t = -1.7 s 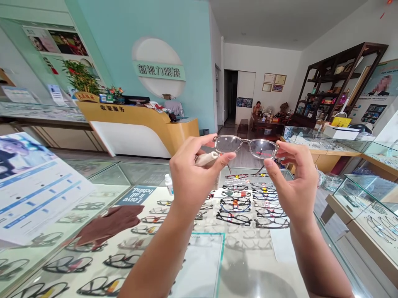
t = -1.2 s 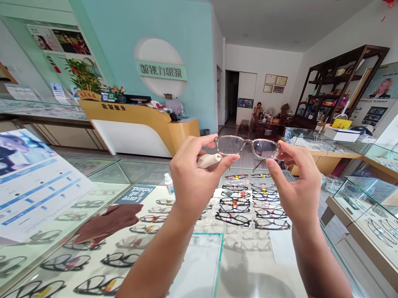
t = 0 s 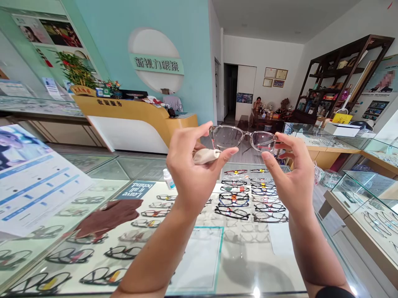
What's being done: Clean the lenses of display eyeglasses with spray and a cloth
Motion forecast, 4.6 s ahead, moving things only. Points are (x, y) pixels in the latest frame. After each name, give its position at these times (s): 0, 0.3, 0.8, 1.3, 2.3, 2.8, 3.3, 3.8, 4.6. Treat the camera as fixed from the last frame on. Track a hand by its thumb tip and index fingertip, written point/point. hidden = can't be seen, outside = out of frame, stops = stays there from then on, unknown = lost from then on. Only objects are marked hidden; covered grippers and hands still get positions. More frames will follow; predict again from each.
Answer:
beige cleaning cloth: (207, 156) (210, 155) (210, 158) (209, 158) (214, 157) (216, 159) (217, 160) (219, 164) (220, 166)
left hand: (238, 147)/(215, 125) (238, 146)/(215, 120) (240, 147)/(209, 120) (236, 145)/(207, 126) (241, 152)/(213, 119) (247, 155)/(218, 121) (249, 160)/(217, 124) (245, 156)/(215, 131) (245, 157)/(211, 136)
right hand: (264, 152)/(273, 135) (265, 154)/(279, 134) (264, 153)/(276, 133) (277, 149)/(277, 132) (287, 143)/(285, 138) (289, 141)/(287, 143) (289, 141)/(286, 141) (284, 141)/(280, 144) (275, 141)/(273, 147)

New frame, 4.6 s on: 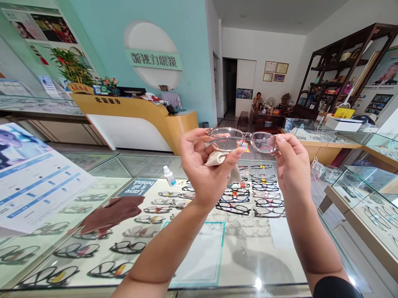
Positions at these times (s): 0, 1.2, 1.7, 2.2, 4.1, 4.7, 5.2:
clear-framed eyeglasses: (246, 141) (267, 143) (261, 159) hidden hidden hidden hidden
beige cleaning cloth: (220, 161) (233, 183) outside hidden hidden hidden hidden
left hand: (245, 152)/(209, 132) (256, 138)/(253, 155) outside outside unknown
right hand: (275, 136)/(273, 142) (258, 149)/(257, 143) (265, 164)/(265, 162) (262, 172)/(265, 169) (289, 172)/(294, 169) (301, 160)/(291, 165) (288, 161)/(294, 172)

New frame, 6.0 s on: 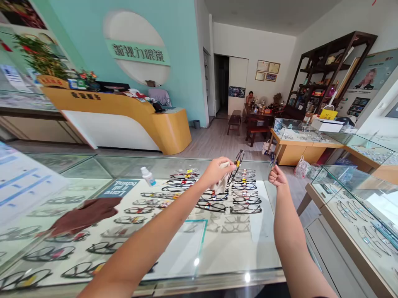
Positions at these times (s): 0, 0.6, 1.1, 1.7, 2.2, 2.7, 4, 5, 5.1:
beige cleaning cloth: (223, 176) (205, 202) (205, 206) (199, 168) (196, 180) (195, 176) (196, 173) hidden hidden
dark round eyeglasses with yellow tag: (237, 166) (218, 184) (219, 187) (216, 154) (214, 161) (212, 159) (222, 148) (229, 150) (228, 150)
left hand: (236, 165)/(232, 168) (216, 184)/(216, 186) (217, 194)/(216, 195) (216, 163)/(214, 159) (219, 180)/(212, 172) (217, 172)/(210, 168) (219, 173)/(210, 163) unknown
right hand: (271, 160)/(273, 171) (224, 188)/(232, 191) (213, 204)/(222, 205) (243, 148)/(242, 153) (223, 159)/(244, 142) (227, 162)/(232, 135) (207, 160)/(203, 165) (222, 151)/(224, 163) (222, 151)/(223, 162)

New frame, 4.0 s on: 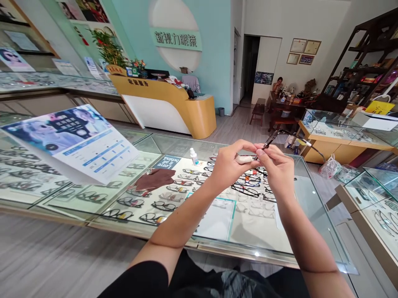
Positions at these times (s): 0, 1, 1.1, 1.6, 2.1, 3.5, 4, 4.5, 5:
dark round eyeglasses with yellow tag: (272, 139) (278, 142) (277, 142) (279, 141) (276, 143) (267, 145) (250, 157) (265, 147) (271, 143)
small white spray bottle: (194, 156) (193, 156) (193, 156) (194, 145) (243, 144) (249, 154) (239, 144) (247, 151) (201, 141)
right hand: (257, 150)/(251, 154) (272, 142)/(269, 154) (272, 142)/(268, 152) (275, 141)/(268, 147) (275, 142)/(266, 147) (267, 143)/(259, 150) (249, 157)/(245, 167) (264, 145)/(258, 151) (269, 141)/(261, 146)

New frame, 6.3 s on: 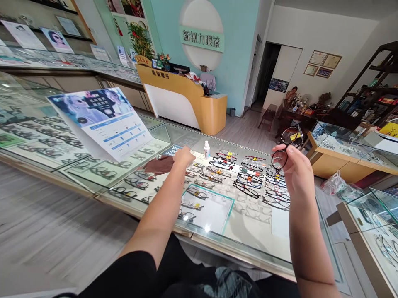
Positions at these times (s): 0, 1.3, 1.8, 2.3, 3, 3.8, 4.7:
beige cleaning cloth: hidden (258, 160) (258, 156) (259, 159) (258, 157) (267, 170) (268, 169)
dark round eyeglasses with yellow tag: (285, 147) (278, 149) (276, 148) (278, 148) stops
left hand: (196, 157)/(192, 151) (263, 140)/(256, 155) (264, 140)/(262, 151) (264, 141)/(261, 152) (268, 144)/(266, 153) (277, 161)/(265, 153) (281, 163)/(275, 151)
right hand: (285, 146)/(278, 153) (279, 149)/(272, 152) (275, 147)/(267, 150) (277, 147)/(269, 149) (278, 146)/(269, 149) (275, 148)/(268, 153) (279, 150)/(266, 150)

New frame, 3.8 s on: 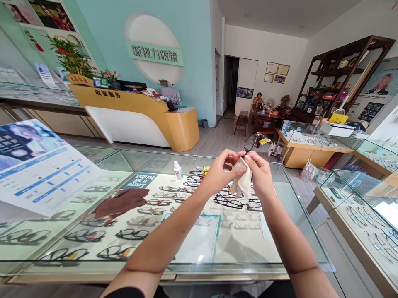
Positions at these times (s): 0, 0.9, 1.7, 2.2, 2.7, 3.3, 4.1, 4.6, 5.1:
beige cleaning cloth: (241, 177) (241, 176) (243, 185) (246, 184) (245, 188) (240, 190) (228, 168) (224, 175) (223, 174)
dark round eyeglasses with yellow tag: (247, 154) (248, 155) (250, 162) (255, 160) (255, 165) (252, 165) (238, 168) (236, 170) (232, 172)
left hand: (248, 167)/(237, 161) (251, 169)/(247, 157) (246, 165)/(247, 173) (256, 174)/(254, 166) (246, 168)/(250, 176) (244, 166)/(249, 174) (237, 159)/(233, 168) (231, 155)/(230, 168) (225, 150)/(222, 168)
right hand: (243, 155)/(239, 161) (246, 157)/(237, 158) (247, 162)/(238, 166) (254, 159)/(243, 161) (253, 165)/(239, 165) (249, 165)/(237, 169) (238, 166)/(233, 181) (234, 171)/(233, 185) (228, 177)/(225, 189)

